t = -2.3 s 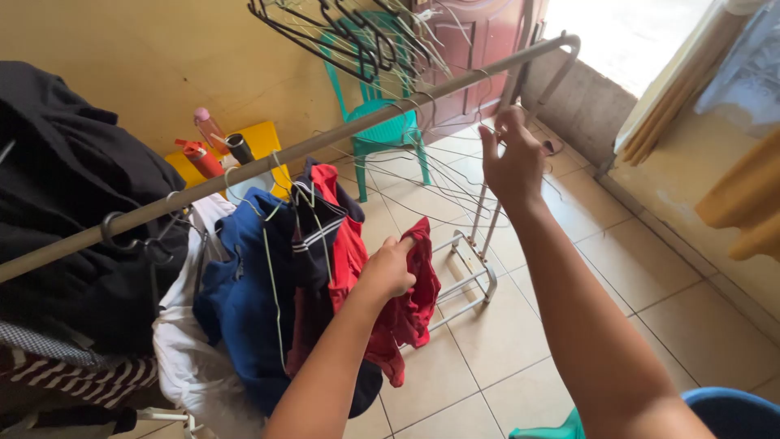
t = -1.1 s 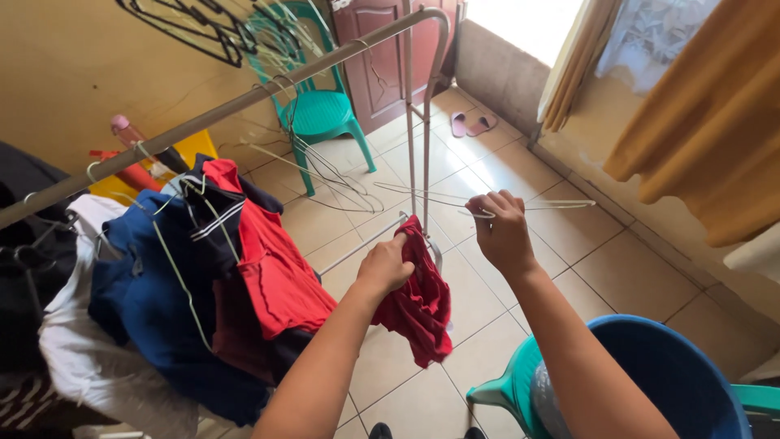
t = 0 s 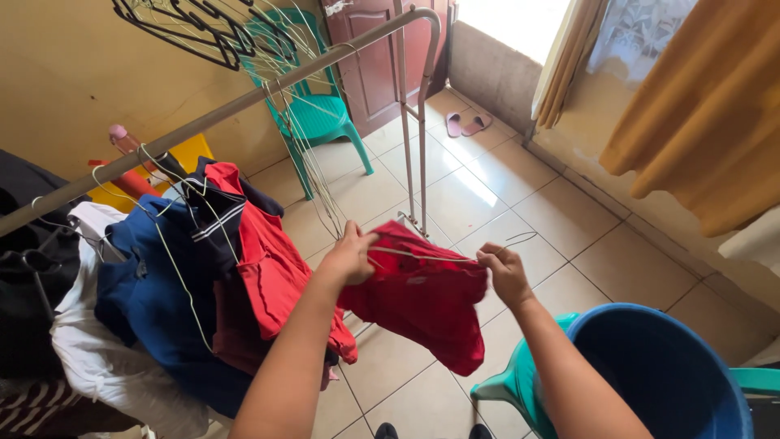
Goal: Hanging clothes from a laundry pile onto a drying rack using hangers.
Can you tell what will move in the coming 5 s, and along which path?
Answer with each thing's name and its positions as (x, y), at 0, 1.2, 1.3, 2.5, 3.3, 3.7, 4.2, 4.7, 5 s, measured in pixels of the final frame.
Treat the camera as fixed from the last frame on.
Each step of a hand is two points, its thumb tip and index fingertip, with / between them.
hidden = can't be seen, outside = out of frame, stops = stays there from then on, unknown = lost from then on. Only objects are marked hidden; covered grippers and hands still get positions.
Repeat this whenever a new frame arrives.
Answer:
red T-shirt: (420, 296) (449, 308) (453, 314) (409, 287) (315, 239) (315, 219) stops
pale wire hanger: (433, 256) (440, 262) (440, 262) (377, 243) (273, 201) hidden hidden hidden hidden
left hand: (368, 267)/(378, 238) (404, 254)/(399, 242) (404, 262)/(393, 232) (283, 266)/(264, 238) (255, 254)/(256, 234) (338, 265)/(336, 250) outside outside outside
right hand: (482, 253)/(477, 259) (438, 254)/(444, 259) (433, 250)/(434, 253) (389, 243)/(396, 249) (277, 222)/(287, 223) (381, 256)/(389, 250) outside outside outside

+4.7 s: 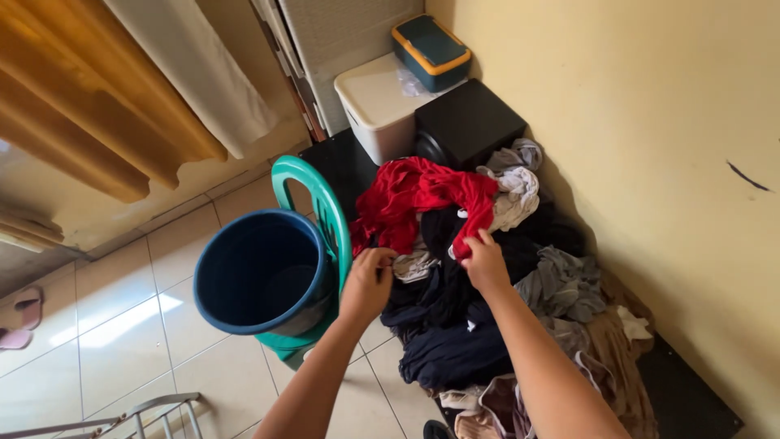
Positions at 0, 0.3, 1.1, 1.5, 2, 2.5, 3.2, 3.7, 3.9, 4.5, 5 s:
red collared polo shirt: (420, 199) (426, 195) (428, 235) (392, 269) (270, 365) (137, 432) outside outside outside outside outside
left hand: (388, 266)/(391, 254) (431, 256)/(428, 246) (413, 239)/(416, 241) (347, 280)/(362, 262) (206, 347)/(237, 340) outside outside outside outside outside outside
right hand: (464, 255)/(466, 240) (462, 242)/(471, 213) (452, 304)/(458, 314) (437, 243)/(443, 246) (284, 298)/(262, 303) (160, 354)/(157, 357) outside (19, 397)/outside outside outside outside

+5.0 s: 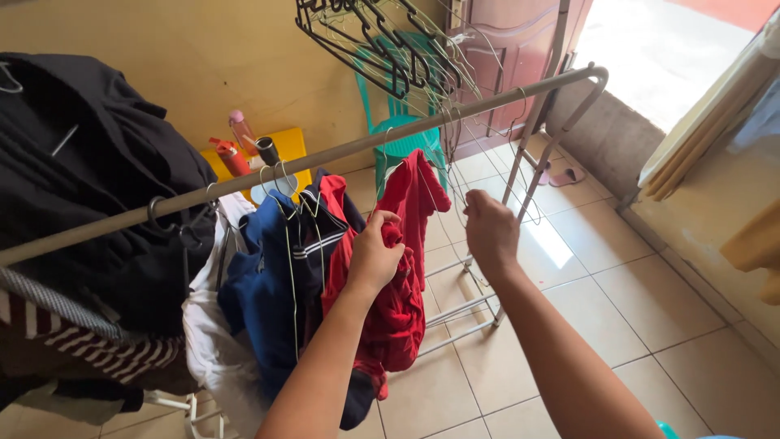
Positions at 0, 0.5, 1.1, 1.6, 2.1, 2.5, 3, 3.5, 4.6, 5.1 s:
red collared polo shirt: (392, 305) (429, 312) (459, 291) (433, 301) (444, 302) (451, 295) (426, 308) (465, 277) (475, 362) outside
dark wire hanger: hidden hidden (469, 182) (470, 200) (465, 192) (465, 209) (475, 207) (485, 176) (573, 336) (706, 430)
light green and grey wire hangers: hidden hidden hidden hidden hidden hidden hidden (494, 183) (584, 328) outside
left hand: (402, 243)/(394, 220) (465, 206)/(458, 207) (481, 202)/(478, 204) (464, 198)/(460, 206) (465, 208)/(470, 204) (454, 217)/(450, 195) (468, 195)/(456, 188) (475, 185)/(483, 178) (554, 325)/(553, 314) outside
right hand: (472, 197)/(469, 198) (473, 200)/(474, 197) (485, 193)/(485, 195) (483, 180)/(487, 185) (463, 207)/(473, 200) (468, 215)/(476, 208) (486, 195)/(489, 200) (482, 203)/(495, 182) (566, 359)/(560, 360) outside

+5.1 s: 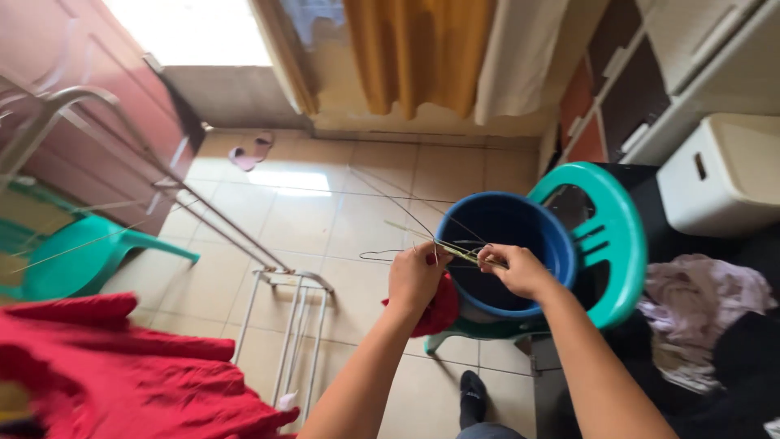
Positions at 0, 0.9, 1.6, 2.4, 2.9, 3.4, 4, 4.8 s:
red collared polo shirt: (436, 307) (451, 280) (468, 388) outside outside outside (431, 372) (295, 271)
dark wire hanger: (420, 244) (466, 240) (469, 324) (625, 390) (658, 402) (674, 386) (571, 315) (355, 227)
light green and grey wire hangers: (457, 250) (542, 217) (615, 345) outside outside outside outside hidden
left hand: (450, 256)/(443, 253) (516, 251)/(504, 248) (550, 359)/(517, 340) outside outside/(739, 430) (756, 433)/(713, 403) (454, 289)/(432, 301) (164, 206)/(189, 204)
right hand: (484, 270)/(479, 265) (552, 208)/(543, 211) (576, 357)/(610, 338) outside outside outside/(738, 391) (647, 293)/(633, 296) (355, 227)/(351, 232)

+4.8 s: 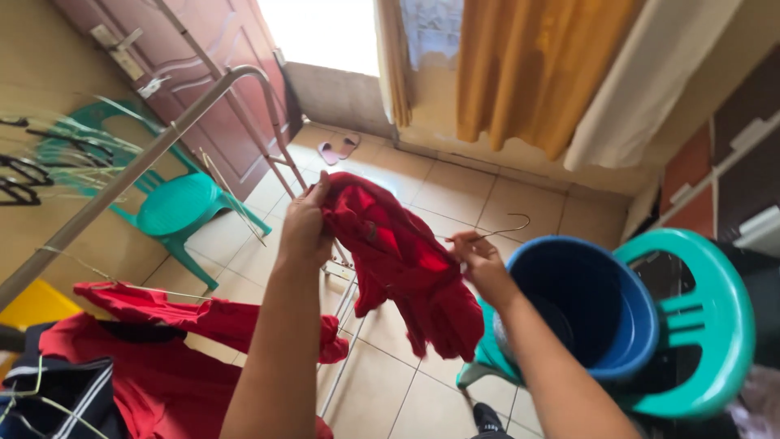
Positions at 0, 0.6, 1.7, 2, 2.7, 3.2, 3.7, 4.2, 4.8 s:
red T-shirt: (207, 320) (207, 320) (207, 320) (207, 320) (233, 308) (224, 381) (158, 387) stops
pale wire hanger: (152, 290) (152, 290) (152, 290) (152, 290) (156, 264) (100, 333) (117, 337) stops
red collared polo shirt: (402, 262) (425, 260) (406, 285) (415, 275) (362, 287) (251, 299) (233, 312) (238, 291) (232, 304)
dark wire hanger: (457, 240) (421, 230) (391, 214) (390, 219) (327, 218) (181, 230) (182, 257) (185, 234) (195, 253)
left hand: (319, 178)/(336, 181) (345, 218)/(346, 236) (314, 283)/(306, 285) (340, 270)/(329, 263) (231, 260)/(218, 256) (134, 354)/(146, 369) (145, 277)/(105, 255) (134, 261)/(117, 254) (182, 276)/(149, 275)
right hand: (457, 240)/(451, 243) (428, 219)/(425, 218) (394, 204)/(391, 206) (386, 216)/(389, 219) (337, 228)/(334, 219) (190, 240)/(183, 229) (203, 270)/(197, 261) (234, 212)/(231, 217) (215, 275)/(196, 255)

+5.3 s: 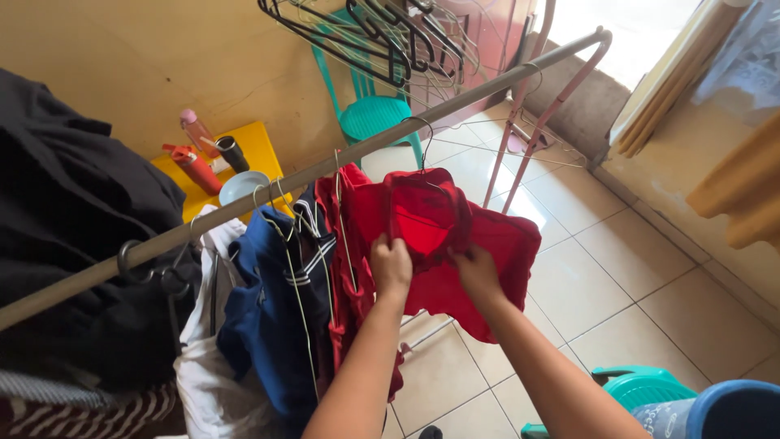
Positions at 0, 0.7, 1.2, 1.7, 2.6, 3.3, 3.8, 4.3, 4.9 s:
red collared polo shirt: (445, 250) (455, 263) (463, 264) (461, 262) (453, 252) (432, 239) (432, 239) (432, 239) hidden
left hand: (399, 238)/(393, 236) (420, 275)/(418, 276) (430, 284)/(433, 282) (439, 284)/(438, 282) (429, 276)/(423, 272) (434, 278)/(405, 264) outside/(721, 434) outside outside
right hand: (452, 250)/(449, 247) (452, 284)/(458, 285) (451, 279)/(452, 280) (454, 280)/(452, 274) (431, 270)/(430, 268) (467, 305)/(463, 292) outside outside outside

